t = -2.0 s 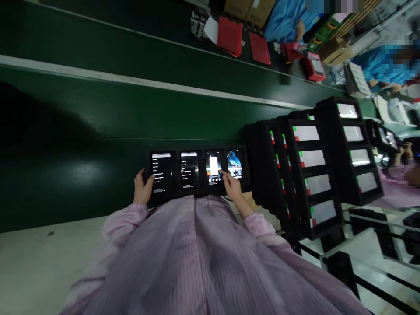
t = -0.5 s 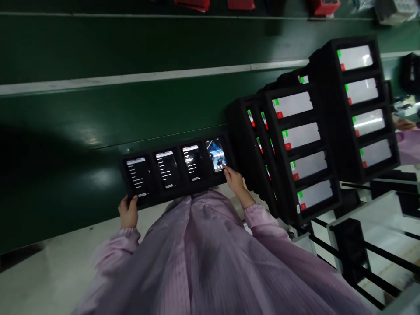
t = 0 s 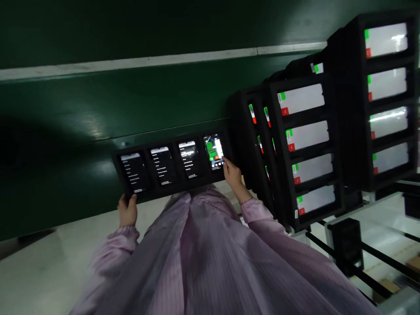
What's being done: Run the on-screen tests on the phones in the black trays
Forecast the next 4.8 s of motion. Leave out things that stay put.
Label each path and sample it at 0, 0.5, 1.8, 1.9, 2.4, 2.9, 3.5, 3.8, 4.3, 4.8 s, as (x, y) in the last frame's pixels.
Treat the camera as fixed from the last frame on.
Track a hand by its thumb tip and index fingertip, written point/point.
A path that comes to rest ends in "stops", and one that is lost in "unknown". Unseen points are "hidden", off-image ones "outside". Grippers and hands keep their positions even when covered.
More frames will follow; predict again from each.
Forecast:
right hand: (221, 163)/(218, 156) (216, 160)/(213, 154) (191, 156)/(188, 150) (187, 158)/(184, 152) (167, 164)/(163, 159) (177, 169)/(174, 161) (171, 163)/(168, 156) (191, 158)/(188, 152) (201, 156)/(197, 149) (219, 155)/(215, 149)

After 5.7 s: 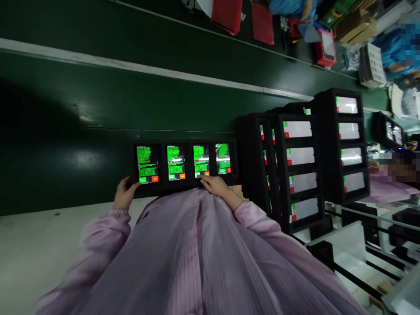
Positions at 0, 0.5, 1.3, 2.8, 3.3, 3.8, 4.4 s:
right hand: (201, 180)/(195, 176) (175, 185)/(171, 181) (204, 175)/(199, 169) (224, 174)/(221, 169) (238, 168)/(236, 164) (209, 175)/(206, 173) (180, 183)/(173, 176)

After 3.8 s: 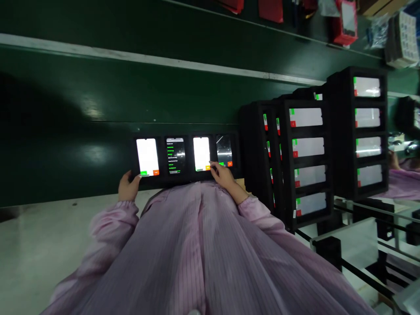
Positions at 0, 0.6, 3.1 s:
right hand: (210, 168)/(207, 166) (180, 176)/(174, 169) (183, 179)/(182, 174)

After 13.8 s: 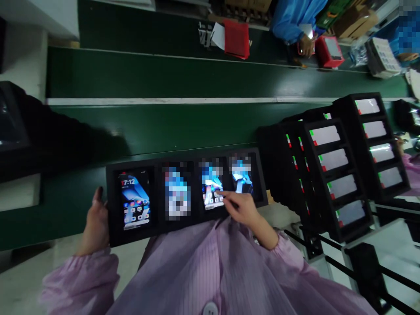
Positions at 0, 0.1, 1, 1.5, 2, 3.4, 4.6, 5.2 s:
black tray holding four phones: hidden hidden (195, 185) (196, 185) (194, 189) (189, 191) stops
right hand: (222, 199)/(217, 201) (207, 209)/(203, 209) (184, 212)/(185, 214) (168, 210)/(168, 205) (216, 208)/(214, 213) (240, 197)/(231, 198) (248, 189)/(242, 192) (214, 181)/(210, 185)

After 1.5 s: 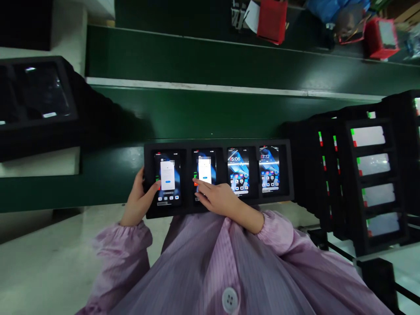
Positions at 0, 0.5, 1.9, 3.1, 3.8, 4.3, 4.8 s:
black tray holding four phones: (220, 174) (216, 178) (210, 179) (206, 178) (210, 179) (209, 178) (215, 177)
left hand: (160, 178)/(150, 165) (154, 175)/(148, 165) (156, 174)/(146, 165) (156, 173)/(143, 167) (156, 174)/(146, 166) (156, 173)/(145, 165) (146, 171)/(141, 161)
right hand: (195, 194)/(193, 190) (240, 199)/(236, 203) (266, 191)/(255, 191) (274, 184)/(265, 187) (240, 172)/(234, 176) (271, 167)/(263, 161) (208, 176)/(205, 178)

